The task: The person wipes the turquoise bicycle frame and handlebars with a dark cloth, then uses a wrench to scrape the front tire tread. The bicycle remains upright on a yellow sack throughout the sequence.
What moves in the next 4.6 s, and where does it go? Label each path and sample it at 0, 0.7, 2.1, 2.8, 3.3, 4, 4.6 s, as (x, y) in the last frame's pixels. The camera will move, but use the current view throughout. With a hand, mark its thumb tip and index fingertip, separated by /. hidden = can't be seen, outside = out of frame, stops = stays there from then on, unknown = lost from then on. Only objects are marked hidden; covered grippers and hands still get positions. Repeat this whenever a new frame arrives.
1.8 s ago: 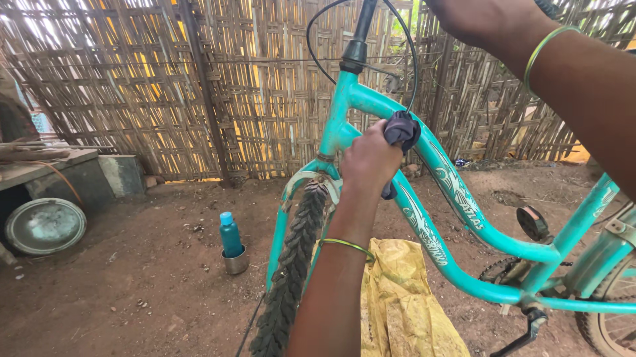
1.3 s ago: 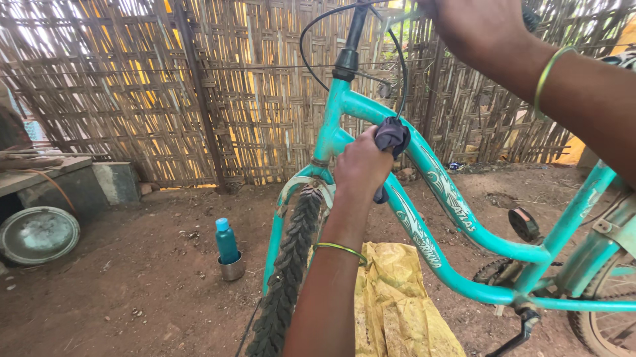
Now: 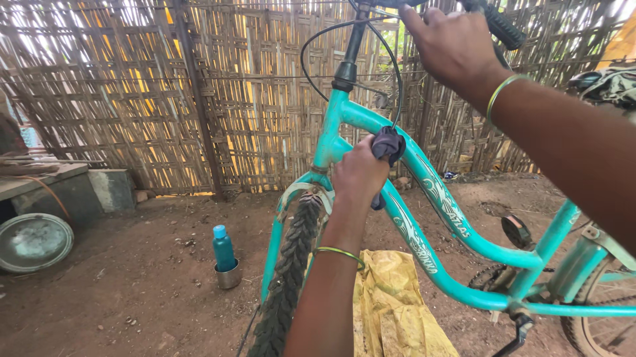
dark purple cloth: (389, 146) (390, 145) (388, 149) (386, 149) (384, 151) (321, 119) (351, 113)
small steel wrench: (390, 14) (380, 14) hidden (446, 53) (443, 99) (435, 154) (433, 154)
left hand: (384, 155)/(377, 140) (385, 156)/(377, 141) (383, 158)/(372, 139) (384, 159)/(372, 136) (384, 160)/(374, 138) (328, 130)/(292, 113) (348, 144)/(365, 106)
right hand: (427, 33)/(407, 4) (411, 35)/(399, 9) (429, 57)/(424, 45) (459, 66)/(457, 61) (445, 122)/(448, 123) (437, 161)/(435, 170) (436, 163)/(435, 170)

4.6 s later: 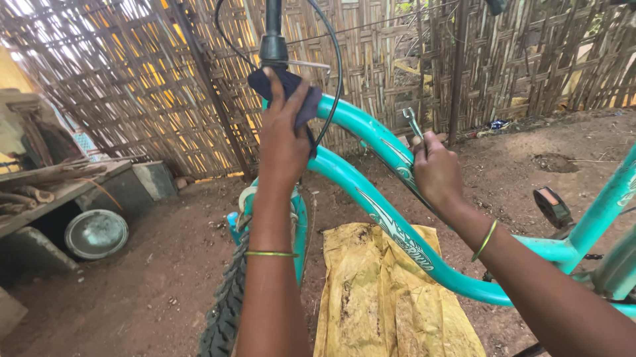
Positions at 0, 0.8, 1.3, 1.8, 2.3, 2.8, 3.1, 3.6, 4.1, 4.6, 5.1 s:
dark purple cloth: (288, 93) (308, 145) (266, 121) (286, 163) (346, 159) (378, 212) (418, 257) (401, 231) (341, 173) (402, 237) (342, 157)
small steel wrench: (415, 127) (413, 130) (410, 128) (412, 131) (412, 131) (412, 130) (413, 132) (412, 143) (413, 146) (411, 149) (407, 150)
left hand: (294, 130)/(303, 82) (308, 169)/(320, 153) (256, 140)/(258, 114) (267, 166)/(289, 148) (340, 172)/(348, 147) (396, 226)/(395, 207) (430, 277)/(431, 252) (397, 236)/(402, 218) (343, 185)/(345, 153) (399, 246)/(408, 231) (338, 163)/(342, 134)
right hand: (418, 139)/(421, 146) (417, 144)/(419, 148) (414, 141)/(415, 146) (414, 143)/(417, 149) (414, 143)/(418, 150) (417, 144)/(419, 145) (418, 146)/(420, 148) (420, 156)/(419, 152) (421, 158)/(421, 158) (419, 159)/(420, 159) (415, 161)/(414, 159)

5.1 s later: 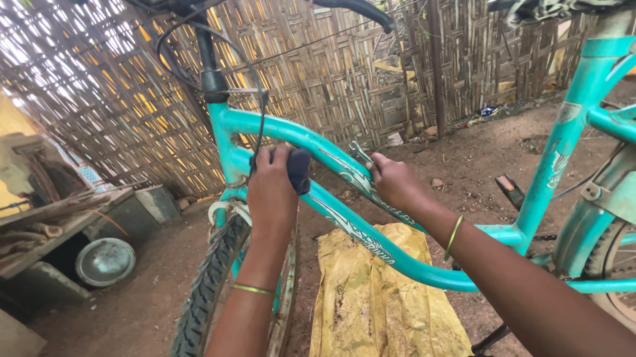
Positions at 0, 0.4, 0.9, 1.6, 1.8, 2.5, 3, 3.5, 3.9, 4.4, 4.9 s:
dark purple cloth: (293, 169) (307, 152) (355, 162) (443, 220) (469, 231) (355, 183) (306, 177) (366, 218) (409, 256) (441, 273) (364, 220)
small steel wrench: (362, 154) (365, 152) (393, 177) (457, 180) (442, 171) (399, 186) (405, 187) (410, 189) (414, 197) (416, 201) (409, 190)
turquoise bicycle: (358, 180) (360, 179) (381, 194) (362, 181) (361, 179) (377, 188) (372, 183) (379, 186) (366, 181) (365, 186) (371, 183)
left hand: (290, 175)/(289, 148) (320, 168)/(312, 121) (380, 174)/(379, 165) (487, 235)/(477, 215) (510, 251)/(509, 226) (352, 206)/(366, 192) (322, 194)/(329, 177) (383, 238)/(388, 230) (427, 269)/(427, 261) (441, 296)/(452, 282) (362, 239)/(363, 238)
right hand: (369, 164)/(370, 162) (373, 163)/(371, 156) (400, 184)/(400, 184) (461, 185)/(460, 195) (444, 179)/(443, 187) (403, 192)/(402, 195) (400, 192)/(404, 198) (408, 193)/(407, 196) (415, 202)/(416, 201) (422, 207)/(423, 206) (421, 197)/(418, 195)

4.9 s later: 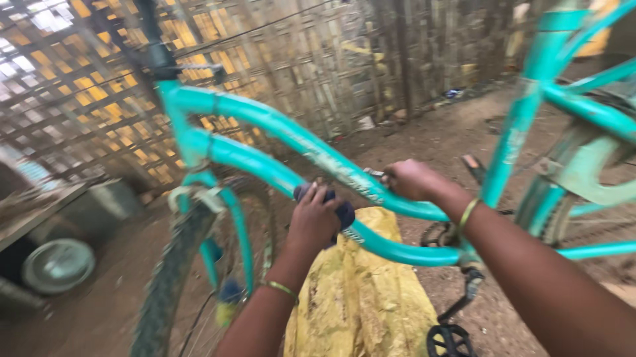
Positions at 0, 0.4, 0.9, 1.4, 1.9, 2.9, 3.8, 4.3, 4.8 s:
dark purple cloth: (333, 206) (274, 173) (207, 184) (166, 171) (192, 200) (235, 154) stops
small steel wrench: (376, 175) (351, 133) (334, 136) (337, 133) (335, 135) (334, 137) (414, 14) (287, 112) (321, 21)
turquoise bicycle: (338, 169) (337, 169) (332, 167) (329, 164) (334, 162) (329, 166) (329, 171) (316, 163) (320, 168)
left hand: (331, 225)/(332, 224) (270, 191)/(275, 182) (210, 203)/(211, 180) (176, 190)/(157, 155) (188, 214)/(188, 214) (243, 165)/(219, 137) (239, 170)/(222, 145) stops
right hand: (388, 181)/(385, 179) (356, 140)/(349, 143) (340, 144)/(343, 142) (341, 142)/(344, 140) (341, 143)/(344, 139) (340, 147)/(343, 145) (403, 6)/outside (299, 121)/(299, 114) (326, 42)/(317, 41)

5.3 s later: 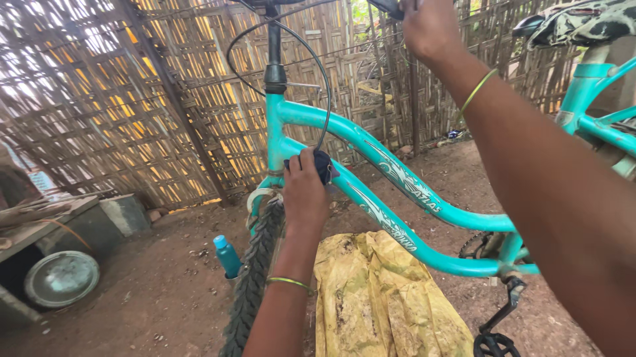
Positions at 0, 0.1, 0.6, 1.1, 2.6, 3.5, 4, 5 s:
dark purple cloth: (322, 167) (319, 168) (308, 56) (328, 8) outside outside outside (194, 4)
small steel wrench: (415, 4) (412, 4) outside outside outside (424, 7) (415, 43) (406, 153)
turquoise bicycle: (401, 178) (399, 176) (416, 171) (408, 176) (422, 181) (422, 175) (416, 175) (398, 170)
left hand: (320, 182)/(309, 152) (320, 186)/(307, 148) (310, 81)/(304, 27) (313, 12)/outside outside outside outside outside
right hand: outside/(409, 8) outside/(408, 4) (403, 19)/(406, 14) (413, 6)/(411, 6) outside outside (412, 54)/(419, 54) (405, 156)/(405, 163)

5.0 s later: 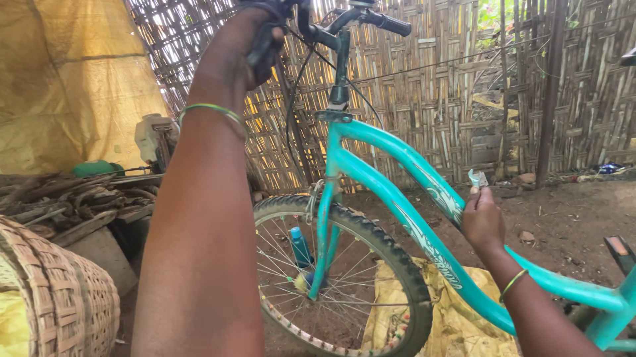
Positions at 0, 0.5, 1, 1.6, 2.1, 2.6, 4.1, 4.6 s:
dark purple cloth: (266, 45) (209, 10) (351, 20) hidden hidden (312, 102) (429, 249) (378, 140)
left hand: (277, 6)/(275, 17) outside (323, 22)/(324, 22) (294, 82)/(297, 77) (290, 80)/(295, 72) (286, 98)/(294, 87) (431, 228)/(441, 221) (375, 152)/(373, 120)

